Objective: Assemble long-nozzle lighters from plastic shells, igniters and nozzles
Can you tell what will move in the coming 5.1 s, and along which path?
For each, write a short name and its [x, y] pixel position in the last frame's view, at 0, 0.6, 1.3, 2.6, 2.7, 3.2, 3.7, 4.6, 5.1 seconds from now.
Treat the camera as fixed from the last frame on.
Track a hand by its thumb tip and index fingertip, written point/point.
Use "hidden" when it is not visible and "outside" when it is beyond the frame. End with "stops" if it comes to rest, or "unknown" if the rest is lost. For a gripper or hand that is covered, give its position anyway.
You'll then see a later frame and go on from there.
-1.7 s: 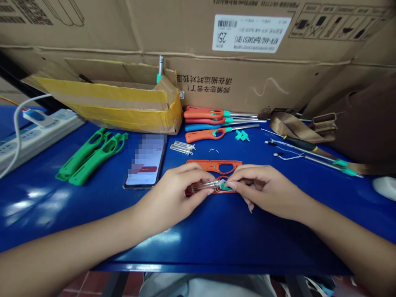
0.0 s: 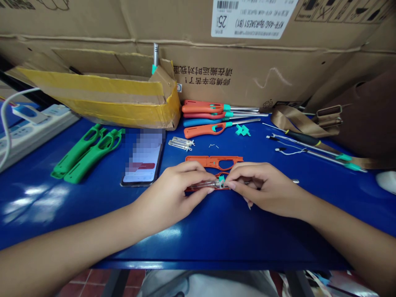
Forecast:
left hand: [210, 188]/[221, 183] [213, 189]/[224, 184] [213, 190]/[222, 183] [214, 191]/[222, 182] [214, 191]/[223, 183] [214, 191]/[223, 182] [213, 189]/[222, 181] [201, 187]/[208, 182] [196, 184]/[202, 183]
right hand: [226, 184]/[224, 191] [225, 185]/[223, 192] [226, 186]/[230, 195] [225, 188]/[224, 186] [225, 186]/[226, 189] [225, 184]/[228, 188] [224, 182]/[226, 188] [229, 190]/[216, 177] [229, 203]/[209, 181]

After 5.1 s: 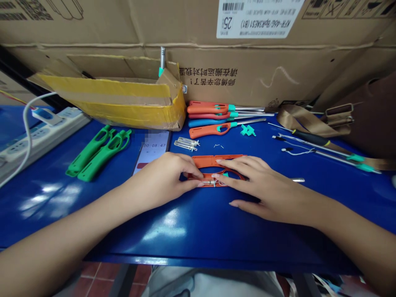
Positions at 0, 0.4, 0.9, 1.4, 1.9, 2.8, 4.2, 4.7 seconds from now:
orange long-nozzle lighter body: [219, 181] [221, 180] [224, 180] [223, 179] [223, 179] [228, 177] stops
orange plastic shell half: [216, 161] [216, 161] [216, 161] [216, 161] [216, 161] [223, 158] [227, 157] [227, 157]
left hand: [202, 183]/[208, 183] [207, 183]/[211, 180] [215, 181]/[220, 178] [215, 183]/[220, 180] [208, 184]/[212, 179] [214, 185]/[220, 180] [209, 180]/[216, 174] [210, 180]/[217, 174]
right hand: [234, 203]/[215, 181] [237, 186]/[219, 173] [236, 184]/[225, 176] [237, 188]/[225, 178] [242, 200]/[225, 180] [247, 179]/[238, 172] [257, 169]/[255, 169] [250, 173]/[256, 177]

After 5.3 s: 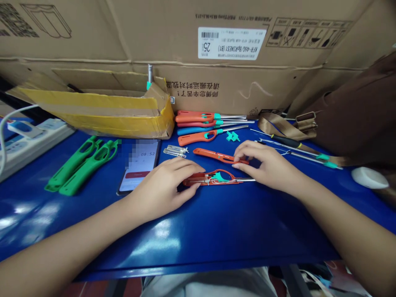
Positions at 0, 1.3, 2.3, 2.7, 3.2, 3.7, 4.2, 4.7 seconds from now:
orange long-nozzle lighter body: [214, 179] [213, 180] [212, 180] [214, 183] [213, 180] [212, 185] [213, 193] [213, 183]
orange plastic shell half: [218, 156] [210, 176] [210, 177] [212, 181] [210, 177] [210, 183] [210, 191] [210, 181]
left hand: [198, 183]/[207, 174] [197, 185]/[200, 172] [196, 186]/[199, 176] [199, 187]/[204, 182] [203, 181]/[199, 189] [211, 194]/[216, 185] [211, 204]/[214, 195] [203, 192]/[203, 187]
right hand: [234, 166]/[236, 166] [223, 185]/[218, 173] [226, 183]/[220, 177] [227, 186]/[229, 185] [227, 186]/[220, 167] [225, 193]/[215, 177] [223, 197]/[217, 192] [237, 182]/[235, 184]

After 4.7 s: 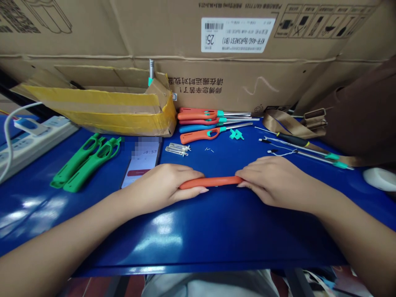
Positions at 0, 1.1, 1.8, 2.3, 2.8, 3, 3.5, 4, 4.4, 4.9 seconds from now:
orange long-nozzle lighter body: [215, 182] [212, 168] [211, 176] [213, 180] [219, 175] [219, 176] [219, 176] [221, 177] [224, 178] [225, 179]
orange plastic shell half: [213, 181] [209, 167] [208, 175] [210, 178] [215, 174] [215, 175] [214, 175] [215, 176] [219, 178] [220, 178]
black and yellow screwdriver: [291, 139] [291, 139] [291, 139] [291, 139] [291, 139] [291, 139] [288, 137] [290, 129] [266, 141] [253, 148]
left hand: [205, 192]/[205, 186] [196, 177]/[194, 174] [209, 184]/[193, 196] [207, 189]/[199, 192] [203, 184]/[206, 170] [199, 184]/[204, 169] [194, 183]/[199, 172] [196, 185]/[202, 174] [199, 186]/[207, 175] [201, 189]/[210, 176]
right hand: [240, 181]/[238, 184] [246, 166]/[245, 167] [237, 177]/[235, 175] [233, 181]/[237, 182] [242, 175]/[251, 175] [243, 175]/[254, 173] [288, 139]/[290, 132] [286, 132]/[285, 127] [260, 136]/[261, 140] [249, 144]/[250, 146]

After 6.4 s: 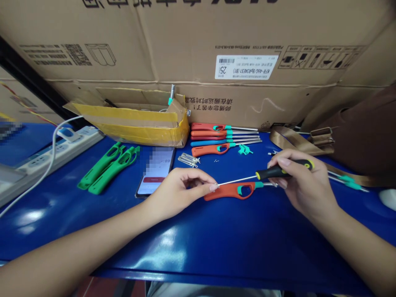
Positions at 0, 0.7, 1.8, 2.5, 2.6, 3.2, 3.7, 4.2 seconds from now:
orange long-nozzle lighter body: [234, 191] [234, 191] [235, 210] [235, 210] [235, 210] [234, 210] [236, 209] [231, 211]
orange plastic shell half: [230, 191] [230, 191] [234, 209] [233, 209] [234, 209] [233, 209] [234, 209] [229, 210]
black and yellow screwdriver: [269, 173] [262, 173] [245, 194] [241, 197] [240, 197] [235, 203] [231, 197] [231, 210]
small silver screw: [217, 186] [216, 188] [208, 216] [211, 216] [211, 216] [209, 218] [210, 217] hidden
left hand: [218, 187]/[217, 189] [215, 190]/[217, 193] [224, 226]/[227, 206] [223, 225]/[228, 206] [223, 225]/[228, 206] [224, 224]/[227, 207] stops
right hand: [275, 157]/[272, 167] [264, 160]/[262, 167] [246, 174]/[247, 186] [237, 178]/[243, 188] [235, 178]/[242, 189] [235, 199]/[235, 172] [242, 198]/[230, 159] [231, 203]/[219, 184]

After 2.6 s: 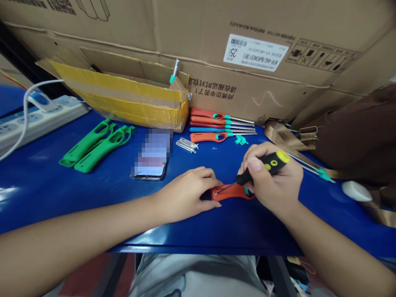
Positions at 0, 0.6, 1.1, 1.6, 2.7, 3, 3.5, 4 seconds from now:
black and yellow screwdriver: [251, 174] [252, 176] [247, 171] [248, 181] [251, 181] [251, 182] [249, 178] [245, 179]
right hand: [245, 158]/[247, 170] [244, 177]/[252, 149] [250, 176]/[248, 137] [238, 181]/[234, 160] [240, 187]/[240, 160] [245, 184]/[238, 163] [258, 182]/[242, 151] [249, 182]/[239, 163]

